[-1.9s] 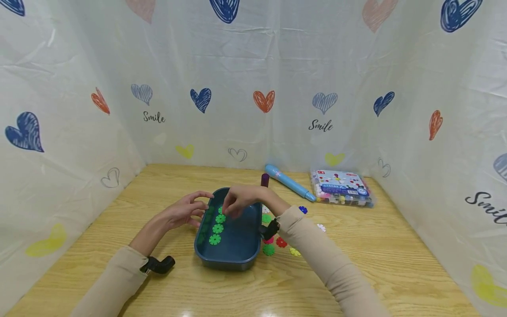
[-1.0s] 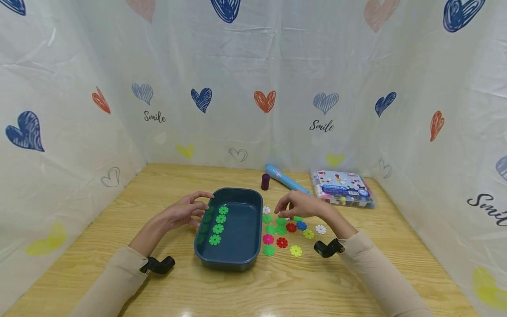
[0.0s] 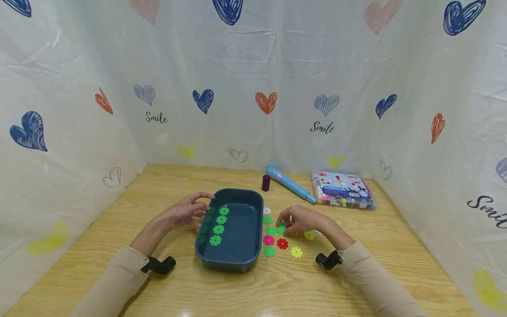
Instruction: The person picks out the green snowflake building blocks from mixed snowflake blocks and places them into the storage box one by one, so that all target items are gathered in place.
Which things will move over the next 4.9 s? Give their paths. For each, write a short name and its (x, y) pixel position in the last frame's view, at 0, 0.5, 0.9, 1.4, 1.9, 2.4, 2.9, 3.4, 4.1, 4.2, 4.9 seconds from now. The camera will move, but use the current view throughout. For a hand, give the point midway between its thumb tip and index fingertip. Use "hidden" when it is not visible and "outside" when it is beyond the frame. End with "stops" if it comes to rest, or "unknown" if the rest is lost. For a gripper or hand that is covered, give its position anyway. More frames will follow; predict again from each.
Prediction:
green snowflake block: (281, 230) (282, 229) (283, 222) (283, 210) (263, 203) (244, 208) (227, 221) (217, 237) (213, 248) (213, 250) (213, 253)
right hand: (279, 233) (279, 232) (281, 226) (280, 211) (260, 203) (239, 208) (222, 219) (212, 236) (209, 247) (208, 246) (248, 208)

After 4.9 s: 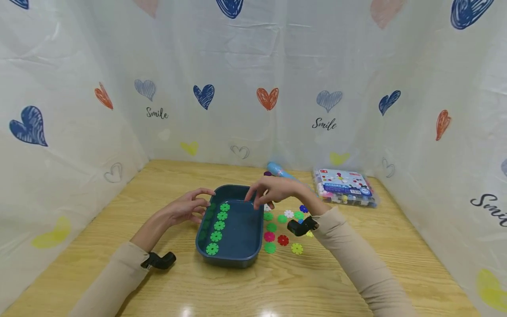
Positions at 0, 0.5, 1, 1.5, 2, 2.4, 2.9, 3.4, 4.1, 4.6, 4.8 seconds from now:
green snowflake block: (299, 215) (299, 215) (299, 215) (299, 215) (299, 214) (299, 205) (295, 200) (285, 194) (267, 194) (252, 195) (249, 197)
right hand: (248, 205) (285, 208) (296, 216) (297, 217) (298, 213) (301, 206) (294, 199) (282, 194) (264, 193) (248, 193) (245, 195)

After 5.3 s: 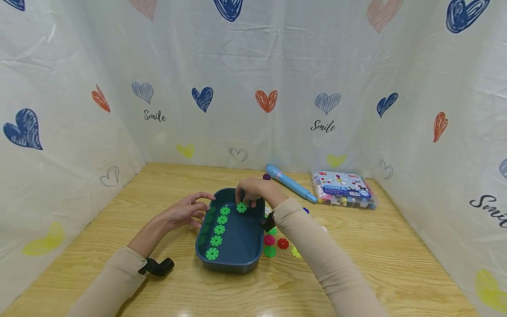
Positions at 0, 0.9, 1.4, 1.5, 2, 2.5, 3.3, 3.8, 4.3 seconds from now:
green snowflake block: (282, 222) (282, 222) (282, 222) (282, 222) (282, 222) (282, 220) (281, 219) (282, 205) (269, 196)
right hand: (238, 205) (240, 197) (275, 208) (278, 212) (279, 223) (280, 223) (278, 218) (281, 203) (266, 196)

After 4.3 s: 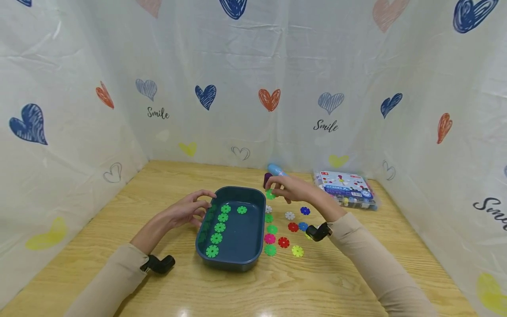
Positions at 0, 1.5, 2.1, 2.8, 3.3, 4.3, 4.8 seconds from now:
green snowflake block: (270, 195) (237, 208) (240, 218) stops
right hand: (267, 195) (234, 208) (237, 215) (253, 197) (272, 211) (274, 230) (277, 227)

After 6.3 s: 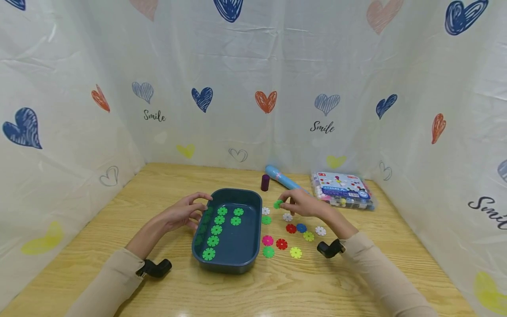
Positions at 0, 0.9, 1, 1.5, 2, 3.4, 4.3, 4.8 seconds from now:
green snowflake block: (278, 204) (257, 193) (254, 194) (246, 205) (237, 217) (230, 231) stops
right hand: (277, 208) (254, 194) (251, 194) (241, 203) (233, 215) (238, 204) (273, 216) (267, 221)

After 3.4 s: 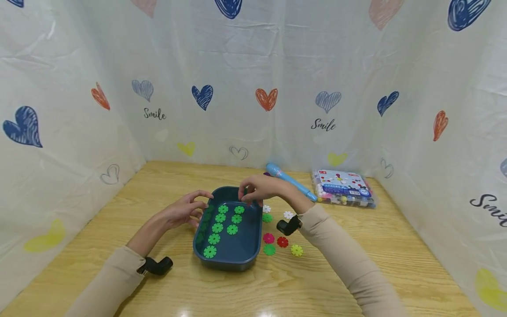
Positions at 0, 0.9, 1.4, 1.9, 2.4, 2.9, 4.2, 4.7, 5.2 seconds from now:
green snowflake block: (267, 217) (267, 217) (267, 217) (268, 218) (273, 220) (277, 218) (264, 199) (253, 201) (246, 208)
right hand: (239, 202) (274, 214) (268, 219) (264, 221) (270, 224) (275, 219) (261, 200) (249, 201) (241, 208)

